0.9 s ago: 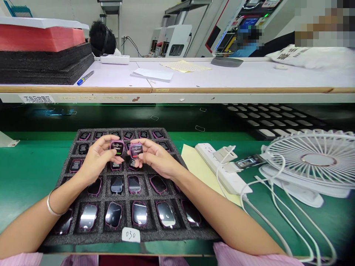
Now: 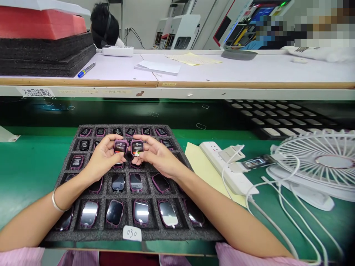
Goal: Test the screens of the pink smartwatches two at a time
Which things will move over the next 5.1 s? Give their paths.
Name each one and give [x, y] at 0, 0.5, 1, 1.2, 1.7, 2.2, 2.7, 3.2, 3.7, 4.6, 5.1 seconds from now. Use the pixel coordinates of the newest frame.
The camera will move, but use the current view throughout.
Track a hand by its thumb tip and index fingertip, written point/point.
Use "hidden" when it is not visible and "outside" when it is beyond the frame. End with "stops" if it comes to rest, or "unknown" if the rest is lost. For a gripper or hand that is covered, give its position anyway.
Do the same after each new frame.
left hand: [126, 155]/[121, 140] [126, 153]/[124, 142] [126, 153]/[125, 144] [127, 150]/[123, 146] [127, 153]/[123, 143] [123, 145]/[123, 144] [125, 153]/[124, 143] [124, 153]/[123, 142] [124, 152]/[123, 143] [125, 154]/[121, 140] [124, 147]/[120, 143]
right hand: [137, 154]/[133, 138] [137, 154]/[134, 142] [137, 157]/[134, 145] [137, 148]/[134, 145] [136, 154]/[132, 143] [136, 149]/[132, 144] [137, 150]/[133, 144] [137, 156]/[133, 144] [137, 157]/[133, 145] [136, 156]/[133, 141] [137, 148]/[135, 146]

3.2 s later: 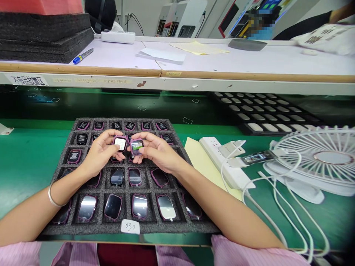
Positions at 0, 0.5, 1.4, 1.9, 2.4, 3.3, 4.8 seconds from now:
left hand: [123, 147]/[122, 136] [123, 146]/[122, 137] [124, 149]/[120, 134] [123, 142]/[119, 137] [123, 148]/[119, 133] [122, 137]/[119, 139] [118, 136]/[119, 134]
right hand: [137, 151]/[132, 138] [137, 151]/[132, 139] [135, 150]/[132, 135] [136, 142]/[134, 140] [135, 152]/[134, 136] [137, 140]/[137, 140] [135, 152]/[133, 136]

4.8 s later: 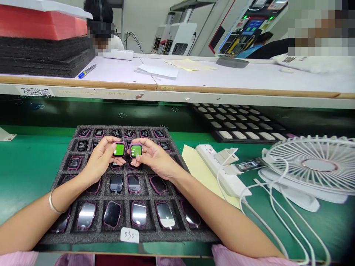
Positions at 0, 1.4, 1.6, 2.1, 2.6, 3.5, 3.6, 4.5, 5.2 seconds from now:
pink smartwatch: [119, 149] [120, 148] [119, 150] [119, 148] [128, 150] [154, 161] [154, 161] hidden hidden
pink smartwatch: [136, 151] [139, 148] [141, 151] [138, 148] [151, 146] [175, 161] hidden hidden hidden
pink smartwatch: [67, 180] [67, 180] [67, 180] [67, 180] [67, 180] [67, 180] [68, 184] [108, 122] [115, 138]
pink smartwatch: [94, 186] [94, 186] [94, 186] [94, 186] [94, 186] [94, 186] [94, 186] [129, 140] [129, 140]
left hand: [119, 144]/[119, 142] [120, 150]/[120, 140] [121, 146]/[120, 143] [124, 158]/[121, 140] [133, 161]/[128, 143] [87, 157]/[82, 154] [71, 172]/[65, 173] [113, 122]/[114, 117] [123, 142]/[122, 134]
right hand: [134, 158]/[133, 143] [138, 155]/[136, 142] [136, 147]/[136, 145] [141, 155]/[136, 140] [148, 157]/[147, 137] [174, 163]/[167, 154] [154, 172]/[146, 169] [123, 141]/[122, 137] [133, 141]/[128, 133]

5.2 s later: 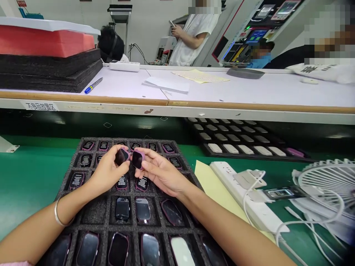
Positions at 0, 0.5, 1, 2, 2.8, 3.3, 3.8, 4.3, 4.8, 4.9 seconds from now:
left hand: [130, 162]/[129, 151] [130, 163]/[128, 150] [132, 164]/[129, 149] [130, 163]/[128, 147] [129, 162]/[126, 148] [129, 162]/[126, 148] [129, 163]/[127, 148] [130, 162]/[127, 149] [126, 150]/[125, 146] [126, 150]/[125, 147]
right hand: [142, 163]/[135, 151] [143, 164]/[135, 151] [144, 165]/[136, 149] [143, 166]/[136, 149] [143, 168]/[137, 150] [144, 168]/[136, 151] [143, 168]/[136, 150] [142, 168]/[135, 151] [146, 153]/[141, 149] [146, 153]/[140, 150]

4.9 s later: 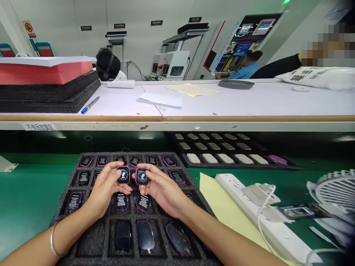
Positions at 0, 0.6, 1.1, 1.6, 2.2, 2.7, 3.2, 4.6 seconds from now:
pink smartwatch: [123, 175] [127, 176] [128, 178] [127, 179] stops
left hand: [124, 168]/[123, 164] [129, 177]/[127, 167] [131, 179]/[127, 170] [130, 177]/[127, 170] [128, 172]/[127, 170] [131, 181]/[128, 171] [130, 180]/[128, 171] [133, 182]/[129, 171]
right hand: [144, 171]/[138, 167] [141, 180]/[137, 169] [140, 179]/[137, 170] [141, 184]/[136, 169] [145, 170]/[139, 170] [141, 178]/[140, 170] [142, 181]/[139, 171] [141, 183]/[139, 171]

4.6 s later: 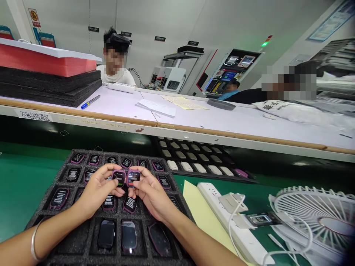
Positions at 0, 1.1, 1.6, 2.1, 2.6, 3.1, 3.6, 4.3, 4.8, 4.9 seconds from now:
pink smartwatch: [119, 178] [127, 240] [120, 211] [114, 186] [113, 172] [116, 171] [117, 173] [126, 88] [126, 83] [126, 82]
pink smartwatch: [133, 177] [134, 176] [132, 192] [168, 256] [134, 173] [134, 173] [136, 175] [145, 93] stops
left hand: [124, 179]/[121, 169] outside/[142, 225] unknown
right hand: [131, 181]/[130, 170] [130, 184]/[129, 165] [129, 201]/[127, 177] outside/[155, 228] [135, 178]/[132, 164] [135, 181]/[132, 165] [141, 166]/[133, 165] [147, 87]/[143, 85] [151, 86]/[145, 83] [150, 85]/[144, 82]

